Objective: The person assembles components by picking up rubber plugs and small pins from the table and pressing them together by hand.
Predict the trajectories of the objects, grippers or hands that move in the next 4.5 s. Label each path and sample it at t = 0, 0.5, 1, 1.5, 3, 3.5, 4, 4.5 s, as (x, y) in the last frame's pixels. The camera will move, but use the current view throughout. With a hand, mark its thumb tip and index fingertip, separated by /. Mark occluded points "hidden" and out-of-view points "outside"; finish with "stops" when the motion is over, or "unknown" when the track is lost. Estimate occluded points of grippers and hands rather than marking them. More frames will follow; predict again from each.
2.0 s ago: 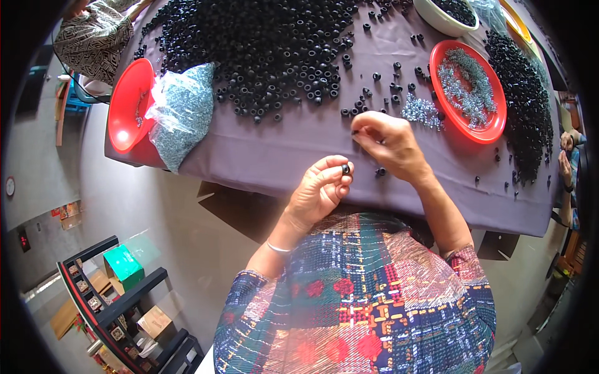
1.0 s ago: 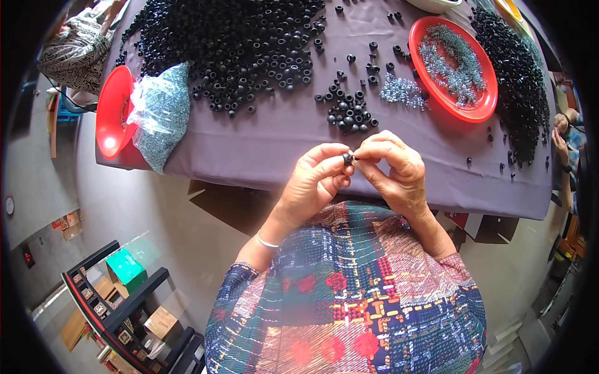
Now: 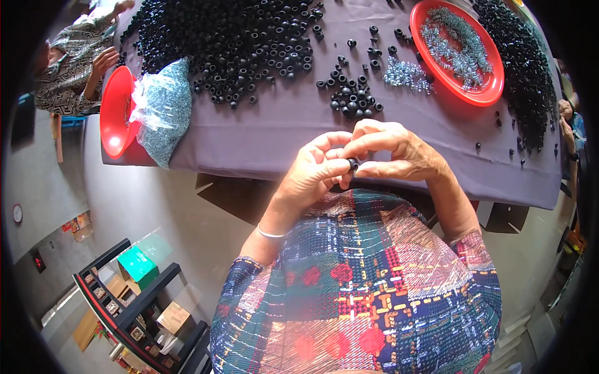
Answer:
black round plug: (353, 165) (358, 195) hidden hidden (282, 117) stops
left hand: (345, 163)/(351, 138) (353, 191)/(358, 174) (284, 127)/(282, 118) (327, 114)/(327, 105) (336, 137)/(340, 122) (337, 138)/(337, 129) (339, 138)/(340, 129) (389, 127)/(385, 122)
right hand: (360, 178)/(345, 155) (358, 204)/(356, 191) (357, 122)/(353, 112) (388, 105)/(387, 97) (414, 115)/(411, 109) (418, 113)/(420, 105) (408, 120)/(407, 112) (405, 121)/(405, 116)

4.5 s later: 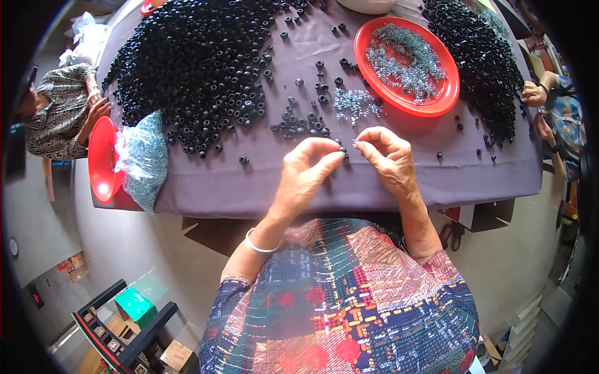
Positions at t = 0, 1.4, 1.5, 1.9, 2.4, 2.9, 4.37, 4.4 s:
black round plug: (343, 150) (308, 157) (308, 160) (305, 169) (301, 169) (312, 174) (318, 178) (318, 178)
small metal spring: (355, 143) (356, 137) (356, 137) (357, 136) (357, 135) (356, 138) (317, 178) (317, 178)
left hand: (340, 156)/(337, 150) (308, 159)/(316, 142) (305, 164)/(312, 148) (292, 175)/(300, 164) (289, 173)/(298, 160) (304, 178)/(304, 167) (304, 177)/(309, 170) (304, 177)/(309, 170)
right hand: (358, 146)/(358, 141) (360, 142)/(364, 138) (361, 138)/(363, 137) (361, 137)/(363, 135) (361, 138)/(363, 135) (360, 141)/(362, 138) (321, 181)/(322, 176) (321, 181)/(322, 176)

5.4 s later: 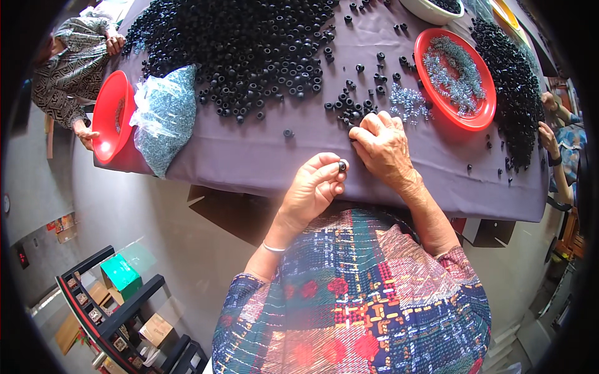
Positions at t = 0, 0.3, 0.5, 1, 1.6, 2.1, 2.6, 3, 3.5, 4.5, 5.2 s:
black round plug: (342, 166) (342, 165) (347, 164) (359, 163) (365, 165) (363, 166) (367, 196) (366, 208) (358, 188) (292, 116) (292, 116)
small black pin: hidden (361, 145) (364, 152) (372, 163) (369, 166) (365, 167) hidden hidden hidden hidden hidden
left hand: (332, 166)/(335, 157) (333, 164)/(335, 159) (335, 164)/(339, 155) (346, 160)/(351, 153) (352, 165)/(356, 156) (351, 167)/(355, 158) (360, 193)/(364, 180) (359, 202)/(361, 195) (352, 188)/(350, 179) (362, 171)/(366, 159) (393, 140)/(396, 126)
right hand: (357, 142)/(356, 136) (363, 151)/(366, 144) (366, 156)/(366, 147) (376, 169)/(379, 158) (375, 172)/(378, 164) (372, 173)/(374, 164) (368, 208)/(366, 190) (362, 219)/(368, 203) (375, 184)/(376, 171) (393, 128)/(394, 119) (402, 136)/(397, 133)

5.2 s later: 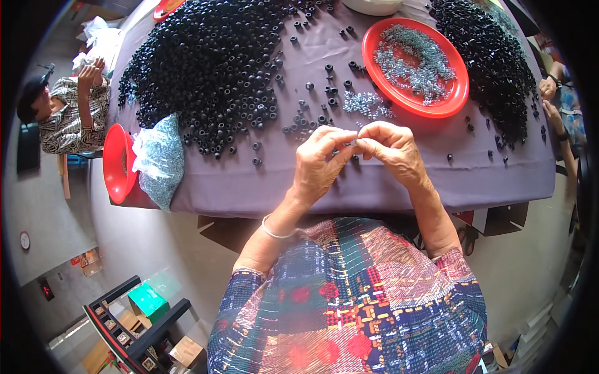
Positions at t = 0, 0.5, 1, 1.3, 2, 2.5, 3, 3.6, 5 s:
black round plug: hidden hidden hidden hidden (329, 173) (317, 166) (325, 171) (319, 174) (317, 179)
small metal spring: (354, 142) (356, 134) (359, 125) (360, 125) (362, 131) (361, 130) (332, 171) (321, 170) hidden
left hand: (353, 149)/(351, 134) (352, 132)/(352, 136) (355, 132)/(352, 122) (355, 131)/(353, 122) (325, 177)/(322, 166) (315, 170)/(314, 159) (314, 171)/(319, 161) (309, 175)/(314, 164) (310, 180)/(316, 171)
right hand: (360, 143)/(357, 141) (360, 136)/(358, 132) (363, 130)/(360, 124) (362, 134)/(361, 125) (366, 130)/(365, 123) (365, 130)/(364, 124) (339, 173)/(337, 167) (327, 175)/(326, 168) (325, 184)/(327, 178)

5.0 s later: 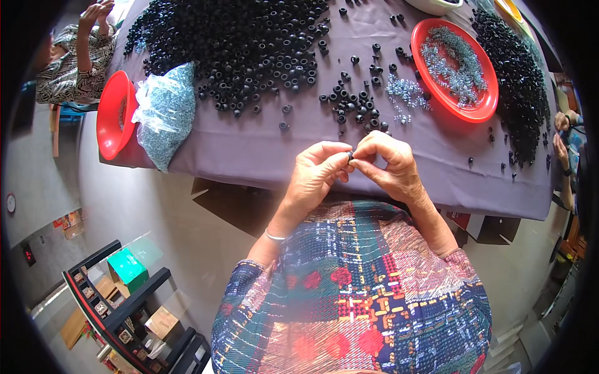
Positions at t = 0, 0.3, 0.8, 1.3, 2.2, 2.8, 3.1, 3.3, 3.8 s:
black round plug: (350, 156) (341, 161) (326, 170) (335, 157) (350, 164) (348, 177) (351, 201) (352, 198) (343, 199)
left hand: (341, 156)/(347, 147) (350, 180)/(352, 176) (319, 167)/(326, 160) (326, 151)/(333, 145) (338, 159)/(344, 151) (343, 170)/(346, 157) (346, 201)/(350, 181) (347, 196)/(350, 179) (339, 191)/(343, 182)
right hand: (356, 163)/(360, 156) (357, 192)/(365, 179) (347, 138)/(342, 131) (357, 154)/(355, 146) (361, 163)/(361, 158) (355, 183)/(341, 165) (358, 210)/(348, 195) (358, 205)/(348, 190) (344, 207)/(340, 193)

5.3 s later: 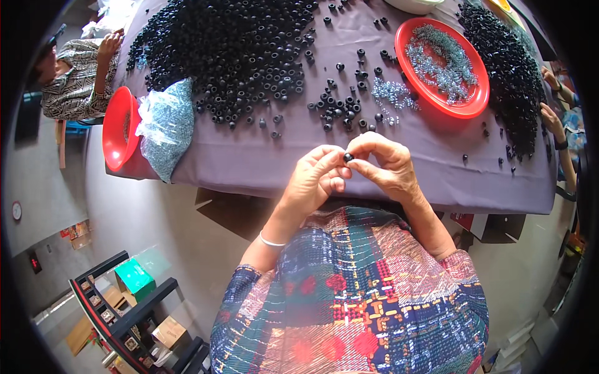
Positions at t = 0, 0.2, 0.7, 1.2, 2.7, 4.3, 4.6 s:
black round plug: (348, 157) (348, 163) (348, 162) (339, 157) (349, 167) (339, 164) (345, 170)
small black pin: hidden hidden hidden hidden hidden (354, 160) (353, 172)
left hand: (335, 155)/(341, 150) (337, 157)/(344, 156) (340, 164)/(343, 156) (337, 163)/(338, 157) (340, 167)/(344, 162) (328, 162)/(334, 160) (335, 169)/(341, 165)
right hand: (352, 162)/(351, 152) (353, 170)/(352, 159) (356, 166)/(358, 160) (355, 157)/(357, 156) (357, 171)/(360, 164) (356, 165)/(357, 154) (360, 176)/(361, 168)

